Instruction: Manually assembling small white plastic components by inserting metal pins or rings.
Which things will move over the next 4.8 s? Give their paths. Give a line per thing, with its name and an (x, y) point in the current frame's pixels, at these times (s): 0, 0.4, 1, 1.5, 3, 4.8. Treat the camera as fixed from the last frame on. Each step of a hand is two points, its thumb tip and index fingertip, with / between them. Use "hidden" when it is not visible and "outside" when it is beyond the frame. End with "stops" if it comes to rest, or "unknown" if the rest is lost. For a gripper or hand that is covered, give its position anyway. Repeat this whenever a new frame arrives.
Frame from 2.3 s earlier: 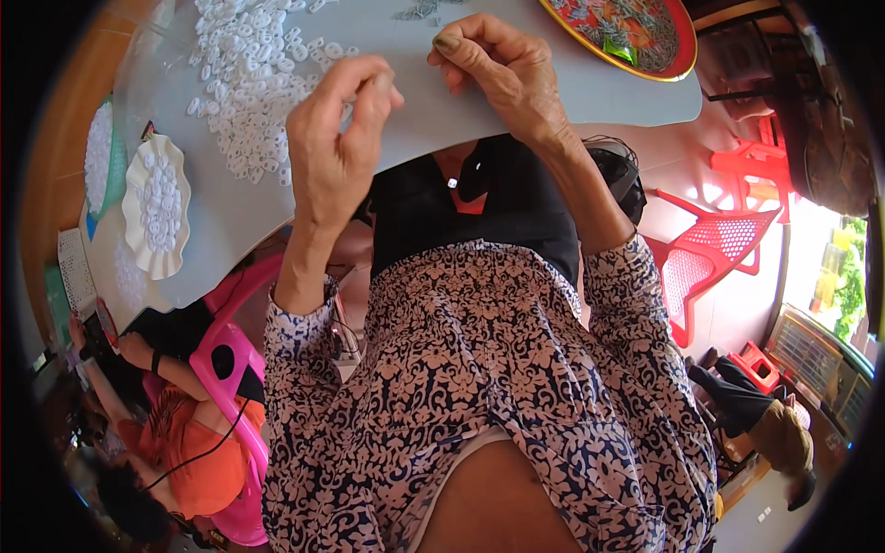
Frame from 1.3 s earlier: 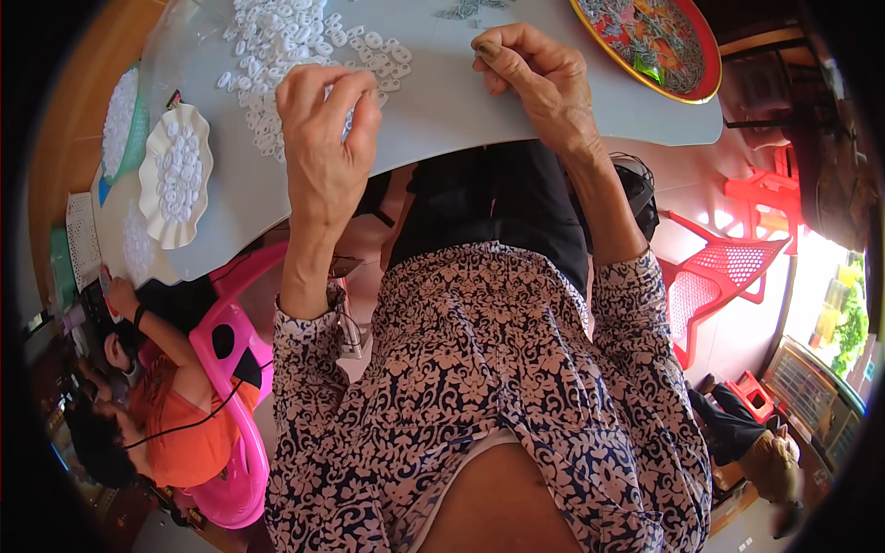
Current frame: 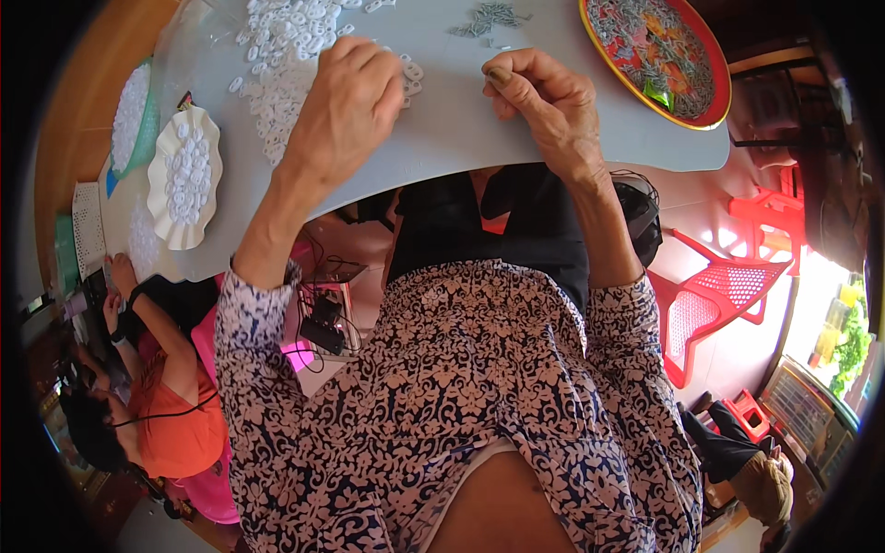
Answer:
white plastic base piece with holes: hidden hidden hidden (418, 96) (484, 88) (478, 100)
left hand: (393, 98)/(390, 94) (446, 42)/(445, 37) (391, 108)/(389, 97) (409, 104)/(412, 89) (475, 81)/(483, 97) (470, 95)/(477, 110)

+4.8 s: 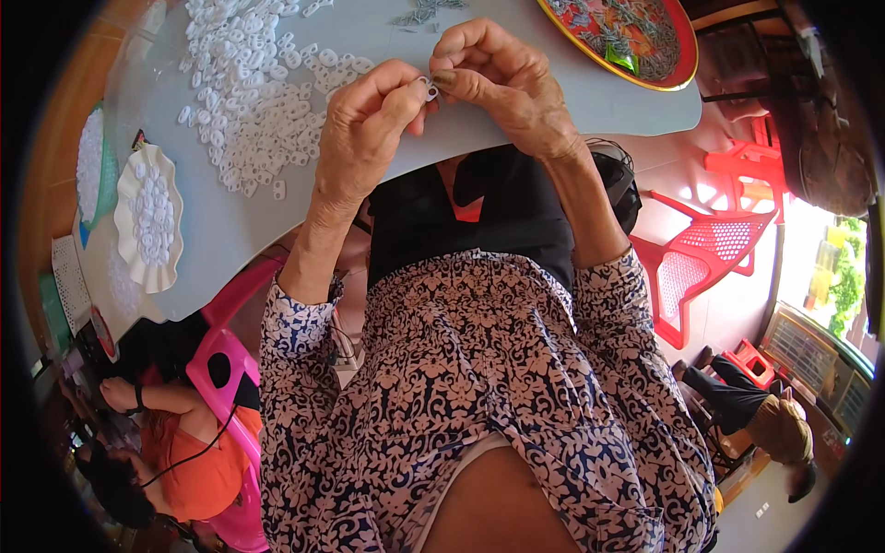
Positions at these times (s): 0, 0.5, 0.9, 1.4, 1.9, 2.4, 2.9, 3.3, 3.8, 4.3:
left hand: (419, 86)/(429, 100) (426, 90)/(425, 99) (429, 94)/(417, 98) (433, 99)/(430, 108) (428, 101)/(427, 115) (431, 102)/(428, 116) (439, 101)/(437, 109) (428, 95)/(429, 105) (431, 93)/(430, 101) (400, 79)/(396, 80)
right hand: (445, 78)/(440, 56) (440, 79)/(433, 79) (430, 76)/(435, 82) (437, 73)/(434, 85) (437, 83)/(429, 86) (440, 89)/(429, 71) (436, 83)/(436, 92) (439, 74)/(433, 83) (438, 79)/(430, 85) (439, 74)/(433, 77)

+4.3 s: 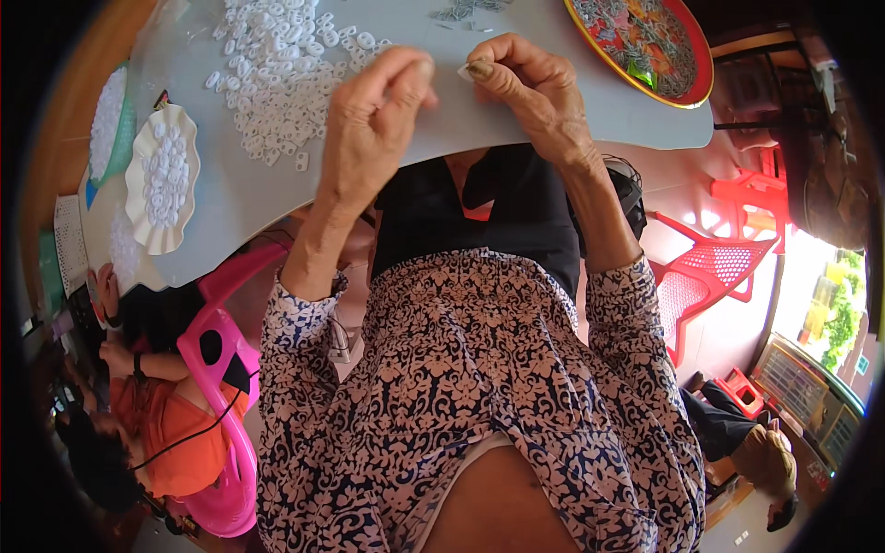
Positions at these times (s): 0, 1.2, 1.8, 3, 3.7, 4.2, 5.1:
white plastic base piece with holes: (466, 72) (464, 60) (499, 47) (500, 42) (479, 52) (464, 61) (469, 81)
white oval plastic cover: hidden hidden (467, 61) (448, 44) hidden hidden (434, 44)
left hand: (437, 69)/(431, 70) (415, 54)/(418, 37) (460, 49)/(467, 70) (445, 51)/(432, 64) (466, 65)/(454, 55) (461, 63)/(457, 62) (464, 81)/(462, 82)
right hand: (475, 69)/(467, 72) (471, 68)/(464, 69) (510, 46)/(492, 46) (497, 50)/(490, 38) (493, 55)/(484, 39) (481, 66)/(472, 56) (501, 28)/(507, 29)

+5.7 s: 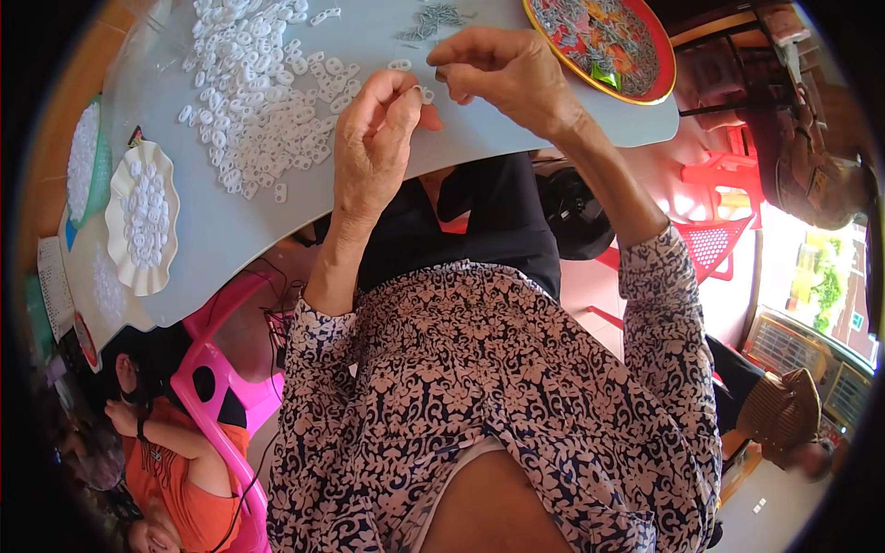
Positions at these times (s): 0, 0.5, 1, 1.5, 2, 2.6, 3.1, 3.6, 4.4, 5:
white plastic base piece with holes: (426, 95) (434, 104) (437, 105) (438, 107) (439, 107) (436, 99) (437, 98) (435, 95) (440, 87) (441, 77)
small metal pin: (436, 71) (438, 92) (438, 93) (437, 97) (435, 96) hidden hidden hidden hidden hidden
left hand: (413, 90)/(419, 96) (425, 99)/(426, 101) (428, 100)/(430, 104) (430, 103)/(432, 107) (434, 103)/(434, 105) (427, 97)/(432, 97) (438, 101)/(435, 99) (432, 98)/(433, 100) (385, 72)/(386, 63) (403, 64)/(399, 60)
right hand: (449, 79)/(438, 70) (449, 84)/(440, 72) (448, 90)/(442, 71) (451, 93)/(444, 70) (446, 94)/(442, 92) (448, 78)/(445, 89) (444, 89)/(439, 90) (445, 87)/(432, 86) (449, 88)/(442, 86) (449, 86)/(436, 75)

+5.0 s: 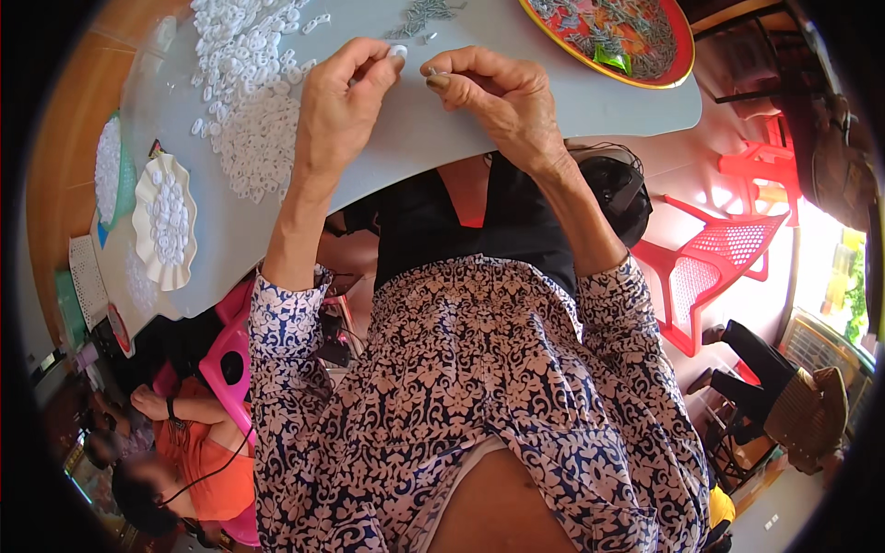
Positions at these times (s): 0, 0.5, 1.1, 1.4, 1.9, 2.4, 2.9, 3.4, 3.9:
white plastic base piece with holes: (430, 75) (427, 86) (429, 85) (433, 82) (429, 88) stops
white oval plastic cover: (397, 54) (413, 67) (430, 70) (432, 66) (432, 72) (434, 79) (432, 83) (435, 86) (431, 90)
left hand: (394, 64)/(392, 60) (403, 63)/(407, 73) (416, 65)/(405, 77) (422, 64)/(428, 80) (414, 65)/(417, 78) (417, 67)/(420, 82) (419, 69)/(420, 81) (420, 71)/(419, 86) (417, 77)/(419, 90)
right hand: (438, 83)/(426, 72) (435, 85)/(434, 56) (438, 86)/(426, 56) (444, 77)/(434, 51) (440, 87)/(432, 58) (427, 102)/(427, 69) (426, 106)/(429, 78) (428, 104)/(437, 82) (425, 105)/(434, 87)

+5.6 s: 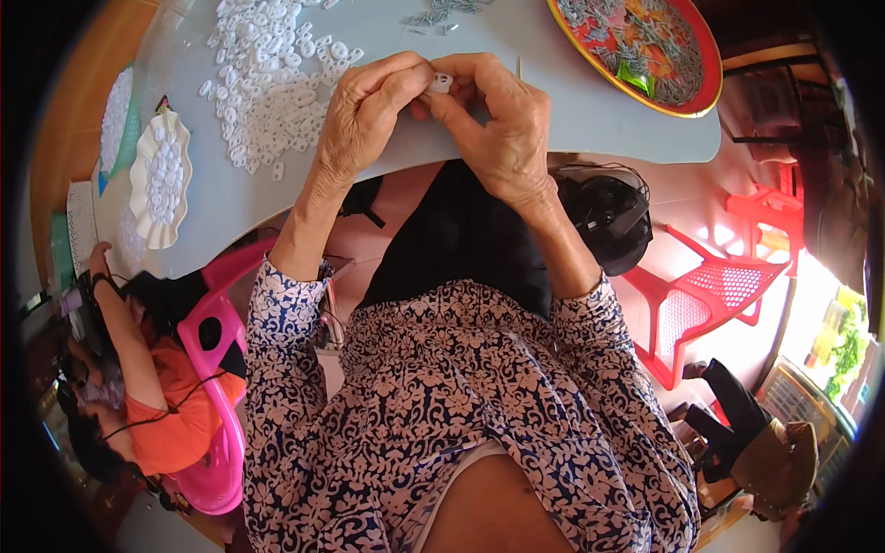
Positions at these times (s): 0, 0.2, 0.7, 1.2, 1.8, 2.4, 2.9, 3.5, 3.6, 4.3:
white plastic base piece with holes: (441, 86) (440, 82) (481, 76) hidden hidden hidden hidden hidden hidden hidden
white oval plastic cover: (442, 80) (441, 78) (482, 73) hidden hidden hidden hidden hidden hidden hidden
second white plastic base piece: hidden hidden hidden hidden hidden hidden (410, 34) (437, 66) (436, 65) (429, 70)
left hand: (423, 64)/(426, 85) (423, 66)/(423, 81) (468, 75)/(467, 93) (455, 96)/(459, 121) (476, 103)/(475, 124) (478, 101)/(473, 122) (425, 68)/(438, 77) (425, 71)/(428, 54) (423, 70)/(425, 58) (412, 67)/(441, 83)
right hand: (430, 100)/(441, 71) (428, 101)/(441, 68) (494, 83)/(490, 62) outside (359, 29)/(354, 30) (361, 29)/(353, 31) (410, 18)/(400, 21) (453, 49)/(434, 62) (457, 48)/(437, 63) (443, 63)/(433, 61)

